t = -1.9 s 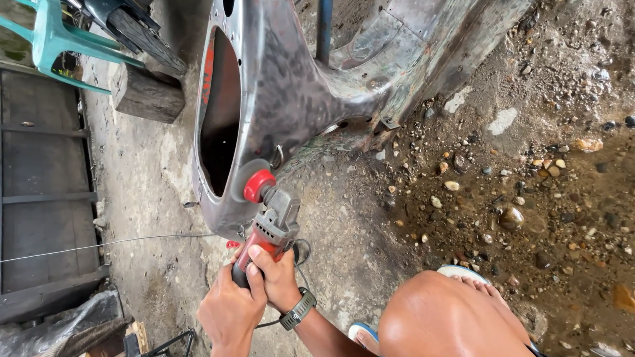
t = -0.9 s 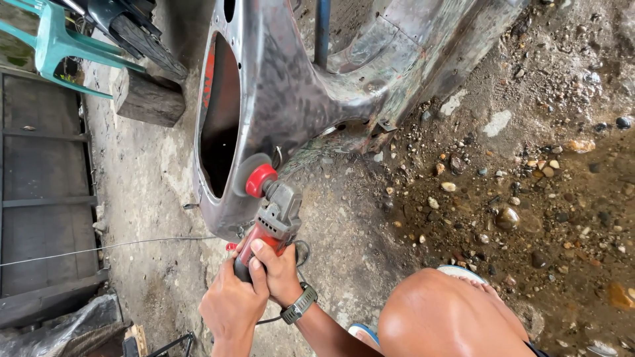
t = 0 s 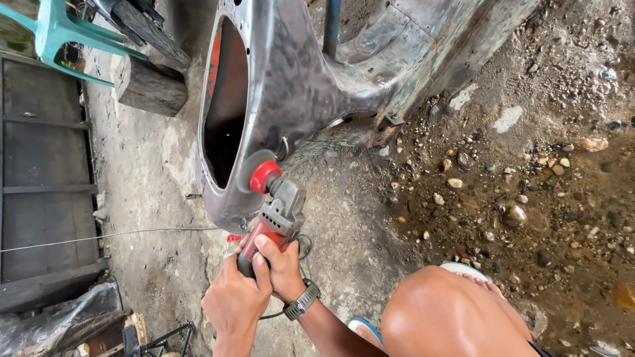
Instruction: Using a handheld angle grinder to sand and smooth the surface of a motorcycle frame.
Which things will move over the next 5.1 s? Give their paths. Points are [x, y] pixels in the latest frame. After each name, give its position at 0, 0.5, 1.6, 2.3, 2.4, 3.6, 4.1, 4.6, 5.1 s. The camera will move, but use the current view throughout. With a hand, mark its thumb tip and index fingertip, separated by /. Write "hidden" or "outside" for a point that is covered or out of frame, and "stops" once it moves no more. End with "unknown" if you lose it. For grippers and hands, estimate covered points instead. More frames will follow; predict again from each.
red and grey angle grinder: [275, 215] [277, 213] [279, 210] [277, 211] [278, 210] [280, 206] [260, 234] [290, 251] [321, 203]
left hand: [259, 256]/[240, 258] [260, 255]/[240, 258] [263, 252]/[242, 255] [260, 252]/[242, 257] [260, 252]/[242, 255] [262, 248]/[244, 256] [244, 276]/[226, 272] [275, 286]/[260, 281] [304, 240]/[306, 240]
right hand: [257, 237]/[250, 228] [259, 237]/[248, 242] [262, 233]/[253, 233] [261, 232]/[252, 238] [262, 232]/[252, 237] [265, 227]/[256, 231] [240, 258]/[233, 261] [267, 272]/[261, 269] [298, 230]/[304, 232]

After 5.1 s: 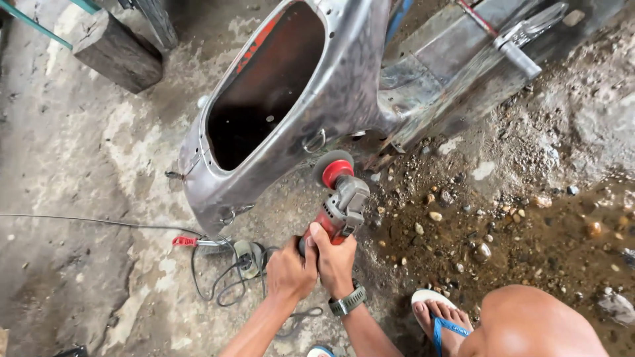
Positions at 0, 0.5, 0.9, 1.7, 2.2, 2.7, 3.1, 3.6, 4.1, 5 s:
red and grey angle grinder: [337, 205] [334, 196] [331, 194] [329, 193] [332, 193] [331, 193] [332, 192] [333, 192] [333, 192] [337, 188]
left hand: [311, 240]/[304, 244] [308, 229]/[311, 237] [306, 228]/[312, 237] [306, 228]/[310, 235] [312, 227]/[315, 235] [311, 228]/[315, 236] [312, 228]/[315, 235] [313, 228]/[316, 235] [311, 228]/[314, 237] [316, 225]/[319, 233]
right hand: [314, 227]/[316, 231] [306, 217]/[313, 220] [303, 216]/[310, 219] [302, 216]/[309, 221] [301, 216]/[311, 213] [301, 216]/[311, 213] [301, 215]/[311, 213] [302, 214]/[312, 212] [302, 215]/[312, 213] [304, 211]/[314, 211]

